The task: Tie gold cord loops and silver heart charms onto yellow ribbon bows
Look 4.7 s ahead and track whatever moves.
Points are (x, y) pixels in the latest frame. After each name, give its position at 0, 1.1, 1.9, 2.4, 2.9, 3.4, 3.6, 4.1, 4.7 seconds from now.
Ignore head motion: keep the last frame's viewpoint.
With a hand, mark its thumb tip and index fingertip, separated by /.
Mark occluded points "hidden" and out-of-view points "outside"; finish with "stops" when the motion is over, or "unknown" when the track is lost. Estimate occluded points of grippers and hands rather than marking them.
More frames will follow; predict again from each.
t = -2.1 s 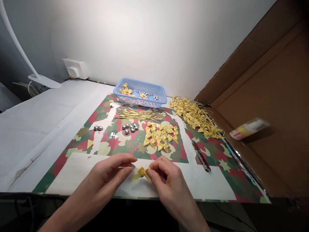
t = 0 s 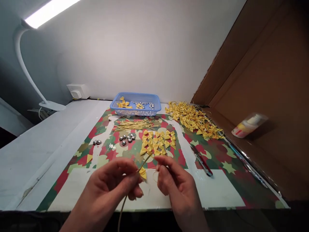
gold cord: (131, 183) (138, 190) (137, 191) (137, 194) (137, 195) (137, 192) (137, 190) (135, 192) (138, 190)
sewing needle with yellow thread: (156, 171) (149, 171) (141, 181) (141, 180) (141, 180) hidden hidden hidden hidden
left hand: (139, 170)/(137, 171) (139, 189)/(140, 194) (139, 191)/(142, 196) (139, 194)/(143, 200) (141, 193)/(143, 203) (132, 189)/(136, 204) (133, 191)/(136, 203) (137, 190)/(138, 199) (137, 189)/(135, 204)
right hand: (162, 164)/(152, 163) (150, 182)/(139, 178) (145, 189)/(138, 180) (145, 190)/(139, 181) (147, 191)/(137, 183) (145, 190)/(133, 192) (144, 186)/(139, 199) (144, 185)/(143, 202) (144, 182)/(136, 193)

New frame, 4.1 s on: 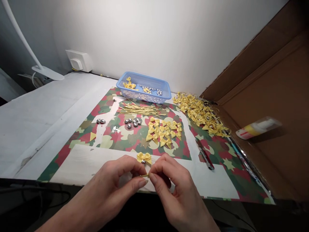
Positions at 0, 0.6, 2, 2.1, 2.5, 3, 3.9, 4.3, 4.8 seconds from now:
yellow ribbon bow with silver charm: (144, 159) (144, 159) (144, 159) (144, 159) (145, 159) (144, 158) (145, 164) (147, 166) (144, 168)
gold cord: (144, 176) (148, 175) (147, 171) (147, 168) (141, 162) (140, 154) (144, 179) (147, 181) (143, 185)
sewing needle with yellow thread: hidden hidden hidden hidden hidden hidden (152, 154) (156, 174) (146, 177)
left hand: (147, 175)/(146, 182) (146, 174)/(143, 187) (144, 167)/(143, 181) (144, 165)/(141, 179) (141, 160)/(139, 171) (139, 161)/(140, 170) (143, 166)/(144, 176) (141, 172)/(147, 180) (134, 176)/(144, 186)
right hand: (155, 172)/(154, 187) (154, 168)/(146, 177) (150, 169)/(150, 182) (152, 166)/(147, 174) (157, 155)/(149, 156) (152, 159)/(149, 163) (157, 167)/(145, 171) (162, 170)/(153, 173) (153, 174)/(148, 187)

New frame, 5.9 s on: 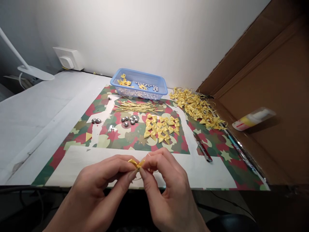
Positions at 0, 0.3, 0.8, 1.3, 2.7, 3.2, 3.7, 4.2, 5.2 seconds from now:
yellow ribbon bow with silver charm: (139, 165) (137, 164) (136, 165) (137, 161) (146, 163) (145, 166) stops
gold cord: (137, 177) (136, 178) (135, 171) (139, 173) (145, 174) (143, 175) (143, 176) stops
sewing needle with yellow thread: (149, 155) (147, 157) (146, 157) (154, 163) (93, 214) (147, 175) (147, 172) stops
left hand: (133, 170)/(141, 171) (135, 166)/(139, 171) (135, 166)/(134, 180) (135, 161)/(135, 174) (140, 163)/(139, 173) (142, 165)/(142, 174) (143, 164)/(143, 170) (143, 167)/(141, 176) (144, 169)/(146, 181)
right hand: (149, 166)/(143, 177) (147, 166)/(140, 176) (146, 168)/(141, 179) (162, 157)/(146, 148) (101, 166)/(83, 192) (160, 186)/(147, 174) (159, 183)/(147, 173) (159, 176)/(146, 175) (158, 175)/(143, 172)

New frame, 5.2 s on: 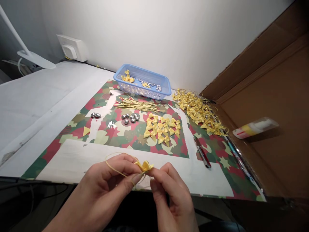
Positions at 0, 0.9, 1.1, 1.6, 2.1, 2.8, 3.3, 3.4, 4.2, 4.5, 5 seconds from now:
yellow ribbon bow with silver charm: (144, 167) (146, 169) (147, 169) (146, 170) (145, 171) (146, 172) (146, 172) (146, 172) (144, 168) (142, 175) (145, 191)
gold cord: (142, 179) (142, 183) (142, 184) (142, 184) (141, 185) (140, 185) (140, 184) (140, 184) (144, 175) (135, 192) (140, 205)
sewing needle with yellow thread: (146, 174) (147, 176) (147, 176) (147, 177) (146, 178) (148, 178) (147, 178) (147, 178) (141, 171) (139, 167) (160, 122)
left hand: (144, 171)/(144, 184) (147, 172)/(146, 185) (147, 172)/(146, 181) (144, 173)/(143, 180) (144, 174)/(143, 181) (142, 176)/(139, 179) (143, 175)/(139, 179) (143, 175)/(139, 179) (141, 166)/(141, 180) (143, 174)/(139, 188) (142, 191)/(134, 201)
right hand: (156, 177)/(141, 174) (160, 180)/(146, 176) (160, 179)/(146, 176) (159, 177)/(145, 174) (156, 177)/(142, 177) (156, 178)/(145, 180) (158, 180)/(144, 180) (158, 179)/(145, 181) (159, 175)/(149, 170) (149, 160)/(141, 169) (172, 99)/(177, 105)

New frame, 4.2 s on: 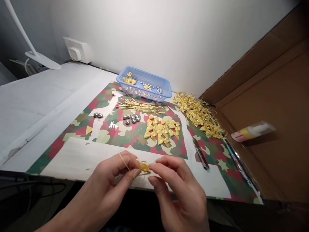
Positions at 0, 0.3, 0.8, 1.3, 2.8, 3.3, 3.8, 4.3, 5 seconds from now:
yellow ribbon bow with silver charm: (144, 167) (142, 173) (145, 189) (141, 181) (142, 172) (140, 172) (137, 171) stops
gold cord: (144, 173) (135, 190) (140, 201) (137, 193) (132, 179) (132, 183) (135, 181) (135, 181) (135, 176)
sewing needle with yellow thread: (142, 169) (139, 165) (161, 122) hidden hidden hidden hidden hidden (176, 148)
left hand: (141, 164)/(141, 179) (143, 172)/(139, 186) (142, 188)/(134, 198) (137, 180)/(127, 193) unknown
right hand: (158, 173)/(149, 168) (149, 158)/(141, 167) (172, 102)/(177, 107) unknown

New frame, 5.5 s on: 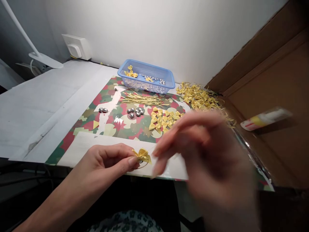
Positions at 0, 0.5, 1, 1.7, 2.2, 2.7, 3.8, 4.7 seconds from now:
yellow ribbon bow with silver charm: (142, 155) (147, 158) (146, 156) (148, 154) (149, 156) stops
gold cord: (142, 166) (147, 166) (145, 163) (146, 162) (146, 162) (148, 170) (144, 175) (141, 176)
sewing needle with yellow thread: (163, 154) (151, 166) (150, 160) (149, 161) (149, 162) (149, 163) (149, 165) (148, 167)
left hand: (141, 156)/(140, 171) (144, 160)/(141, 171) (147, 157)/(141, 165) (146, 156)/(146, 158) (148, 157)/(145, 160) (149, 157)/(146, 159) (148, 155)/(146, 161) (147, 155)/(145, 161)
right hand: (171, 132)/(166, 132) (159, 172)/(149, 168) (157, 154)/(148, 158) (160, 162)/(148, 161) (162, 170)/(150, 163) (159, 171)/(149, 163) (158, 166)/(149, 166) (156, 166)/(146, 168)

